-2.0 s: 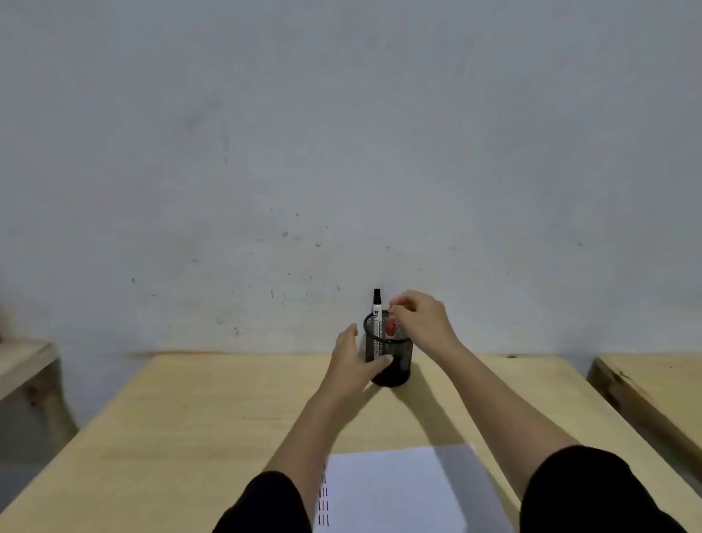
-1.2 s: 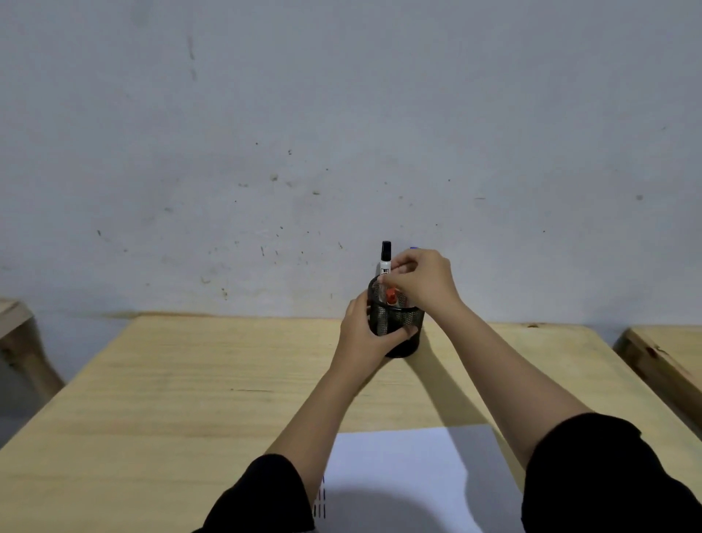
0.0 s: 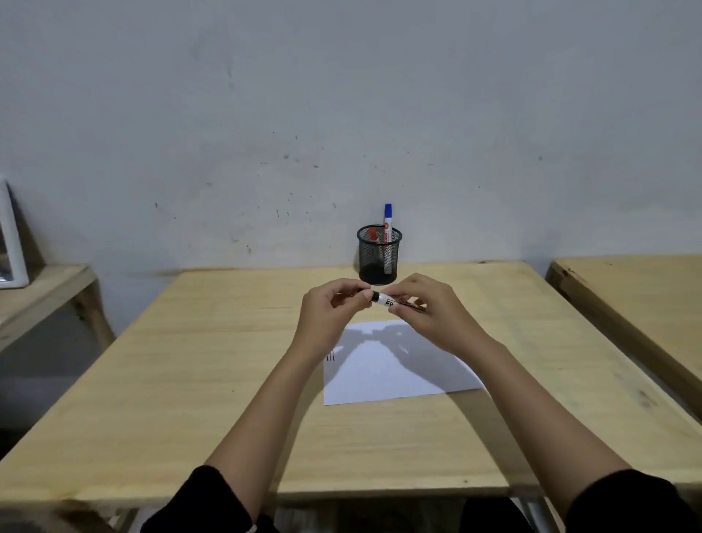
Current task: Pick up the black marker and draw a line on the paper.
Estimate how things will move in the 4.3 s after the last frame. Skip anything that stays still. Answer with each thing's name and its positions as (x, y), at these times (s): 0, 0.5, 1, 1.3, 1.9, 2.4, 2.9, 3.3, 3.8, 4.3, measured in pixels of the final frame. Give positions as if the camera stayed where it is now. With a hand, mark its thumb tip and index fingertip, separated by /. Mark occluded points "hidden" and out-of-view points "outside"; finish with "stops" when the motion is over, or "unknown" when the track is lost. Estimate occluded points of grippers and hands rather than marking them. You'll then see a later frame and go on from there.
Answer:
black marker: (399, 304) (412, 282) (403, 274) (395, 273) (391, 280) (378, 303) (362, 321) (358, 321) (362, 322) (395, 293)
black marker cap: (372, 295) (359, 283) (351, 281) (345, 283) (301, 324) (304, 335) stops
left hand: (368, 295)/(372, 290) (354, 285)/(357, 277) (346, 285)/(351, 273) (338, 286)/(345, 280) (302, 325)/(306, 325) (312, 338)/(297, 320) (338, 394)/(317, 348) (339, 393)/(317, 348) (340, 393)/(317, 347) (309, 326)/(305, 305)
right hand: (391, 306)/(377, 296) (411, 283)/(419, 272) (397, 274)/(398, 267) (389, 271)/(388, 267) (388, 274)/(390, 272) (349, 313)/(354, 311) (338, 337)/(342, 335) (335, 337)/(341, 336) (339, 337)/(343, 336) (367, 296)/(372, 291)

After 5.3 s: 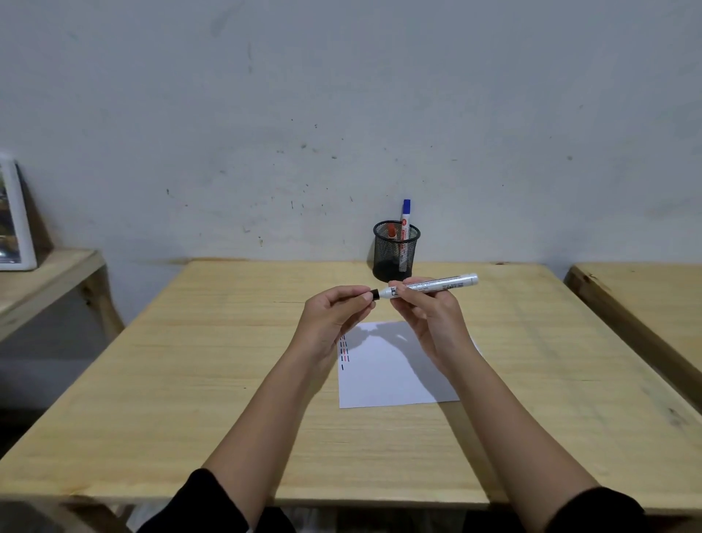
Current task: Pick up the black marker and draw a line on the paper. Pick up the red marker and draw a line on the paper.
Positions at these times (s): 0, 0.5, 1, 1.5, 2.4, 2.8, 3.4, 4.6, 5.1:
black marker: (428, 286) (425, 289) (403, 281) (385, 280) (415, 220) (410, 238) stops
black marker cap: (373, 295) (373, 298) (351, 288) (373, 235) (422, 197) (415, 212) stops
red marker: (394, 245) (394, 245) (394, 245) (394, 245) (394, 245) (394, 245) (393, 246) (417, 260) (420, 276)
red marker cap: (392, 231) (392, 231) (392, 231) (392, 231) (392, 231) (392, 231) (390, 231) (401, 255) (372, 265)
left hand: (372, 298)/(372, 289) (370, 300)/(372, 293) (349, 293)/(348, 280) (376, 227)/(376, 217) (412, 255)/(390, 236) (408, 256)/(389, 241) (406, 257)/(388, 239) (399, 253)/(401, 243) (368, 262)/(373, 258)
right hand: (396, 285)/(401, 283) (389, 290)/(396, 286) (401, 280)/(397, 273) (382, 282)/(378, 266) (407, 216)/(411, 220) (407, 227)/(410, 226) (389, 239)/(384, 230) (400, 264)/(391, 257) (430, 288)/(430, 276)

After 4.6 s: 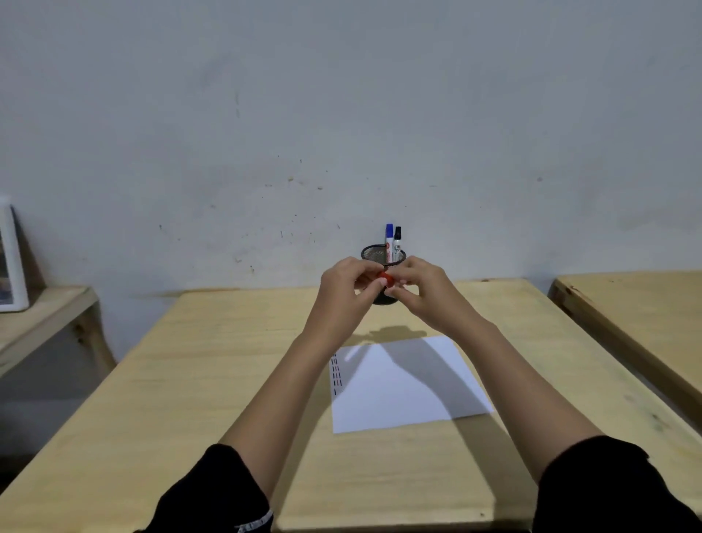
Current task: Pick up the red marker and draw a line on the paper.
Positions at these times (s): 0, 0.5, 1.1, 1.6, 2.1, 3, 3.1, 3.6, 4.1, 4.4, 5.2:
red marker: (401, 282) (405, 299) (432, 298) (409, 297) (406, 322) (373, 351) (372, 352) (370, 351) (370, 351) (382, 350) (427, 306)
red marker cap: (386, 279) (358, 290) (380, 308) (353, 320) (304, 360) (309, 361) (309, 361) (309, 361) (309, 361) (309, 361) (336, 321)
left hand: (383, 277)/(385, 268) (355, 287)/(358, 283) (370, 309)/(379, 310) (348, 319)/(358, 325) (300, 356)/(295, 360) (351, 422)/(325, 372) (352, 423)/(326, 372) (351, 423)/(327, 371) (351, 423)/(327, 372) (353, 423)/(328, 371) (335, 321)/(334, 317)
right hand: (386, 287)/(377, 281) (415, 309)/(414, 298) (409, 302)/(415, 297) (385, 309)/(388, 299) (374, 332)/(379, 323) (345, 361)/(354, 368) (344, 360)/(354, 366) (342, 359)/(351, 364) (344, 361)/(353, 367) (350, 356)/(360, 361) (402, 301)/(406, 301)

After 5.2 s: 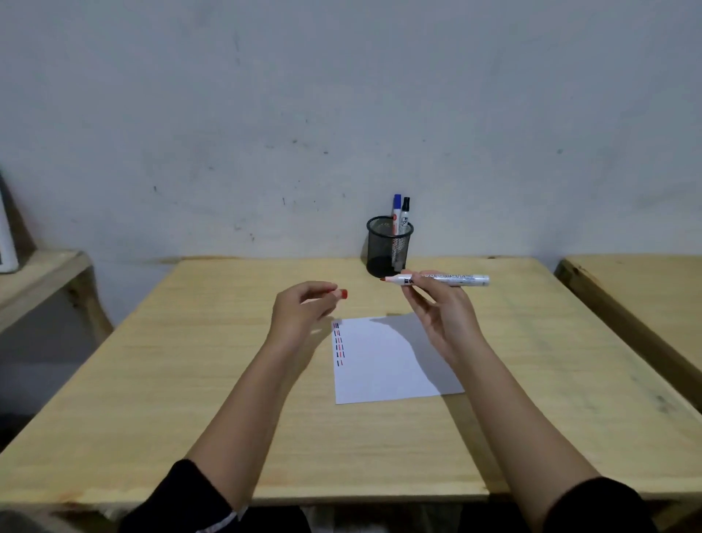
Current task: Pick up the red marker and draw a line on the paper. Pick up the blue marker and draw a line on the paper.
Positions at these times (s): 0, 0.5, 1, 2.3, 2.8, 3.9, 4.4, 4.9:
red marker: (438, 280) (433, 276) (428, 273) (433, 182) (411, 216) hidden hidden (398, 245)
red marker cap: (341, 293) (375, 281) (375, 287) (458, 155) (420, 199) hidden hidden hidden
blue marker: (395, 231) (395, 231) (395, 231) (395, 231) (395, 231) (382, 229) (378, 223) (406, 179)
blue marker cap: (397, 201) (397, 201) (397, 201) (397, 201) (397, 201) (382, 199) (377, 191) (404, 134)
left hand: (341, 293)/(339, 288) (372, 284)/(372, 276) (373, 291)/(374, 282) (388, 239)/(369, 229) (405, 253)/(384, 235) (402, 252)/(382, 234) (403, 250)/(381, 238) (383, 245)/(375, 231)
right hand: (411, 275)/(416, 274) (405, 273)/(406, 270) (392, 276)/(397, 273) (424, 191)/(434, 184) (406, 213)/(412, 220) (381, 213)/(388, 217) (375, 215)/(378, 211) (401, 170)/(403, 157)

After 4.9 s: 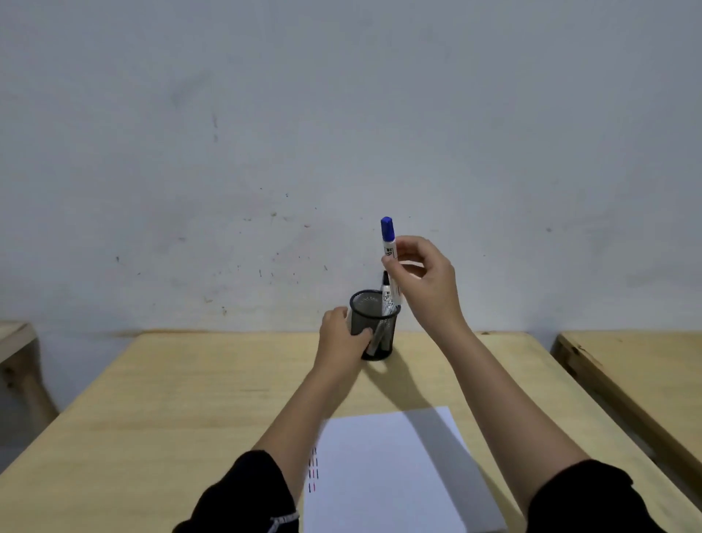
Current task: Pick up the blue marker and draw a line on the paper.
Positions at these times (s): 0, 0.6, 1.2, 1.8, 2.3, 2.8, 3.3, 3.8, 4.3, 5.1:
blue marker: (392, 266) (384, 385) (402, 385) (425, 383) (379, 408) (366, 442) (361, 423) (360, 420) (372, 419) (419, 382)
blue marker cap: (387, 229) (343, 414) (316, 456) (289, 456) (259, 497) outside outside outside outside (319, 451)
left hand: (367, 328)/(358, 312) (359, 374)/(362, 370) (333, 389)/(338, 379) (301, 379)/(310, 390) (284, 456)/(284, 452) outside/(294, 479) outside/(290, 465) outside/(290, 464) outside/(290, 463) (327, 398)/(328, 391)
right hand: (386, 258)/(388, 246) (381, 398)/(371, 385) (404, 397)/(417, 377) (394, 391)/(398, 380) (355, 418)/(361, 417) (326, 458)/(339, 459) (323, 448)/(336, 451) (323, 448)/(337, 451) (334, 439)/(342, 443) (392, 378)/(392, 379)

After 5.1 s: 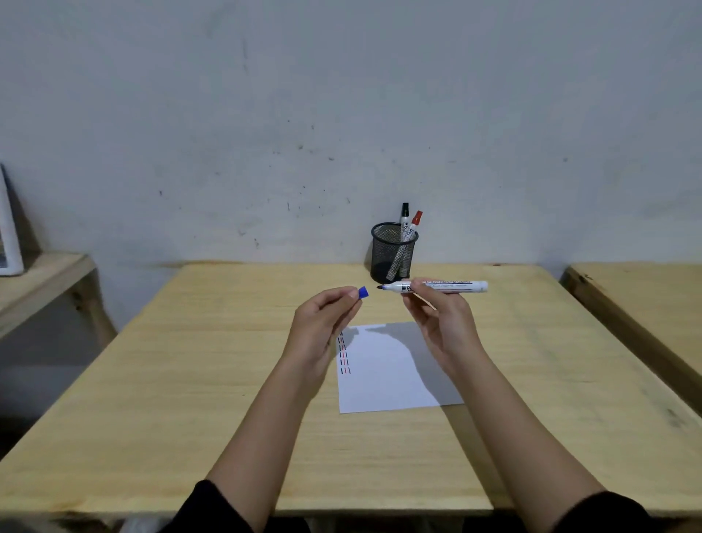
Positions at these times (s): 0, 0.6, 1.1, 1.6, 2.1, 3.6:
blue marker: (434, 287) (431, 281) (427, 286) (415, 285) (397, 260) (390, 238)
blue marker cap: (361, 292) (380, 292) (371, 292) (366, 269) (408, 194) (394, 194)
left hand: (356, 296)/(357, 291) (375, 293)/(377, 289) (368, 288)/(369, 282) (363, 260)/(361, 253) (410, 211)/(410, 206) (409, 257)/(388, 240)
right hand: (411, 281)/(411, 281) (401, 279)/(405, 280) (395, 282)/(399, 282) (415, 291)/(411, 281) (391, 265)/(397, 258) (392, 227)/(391, 229)

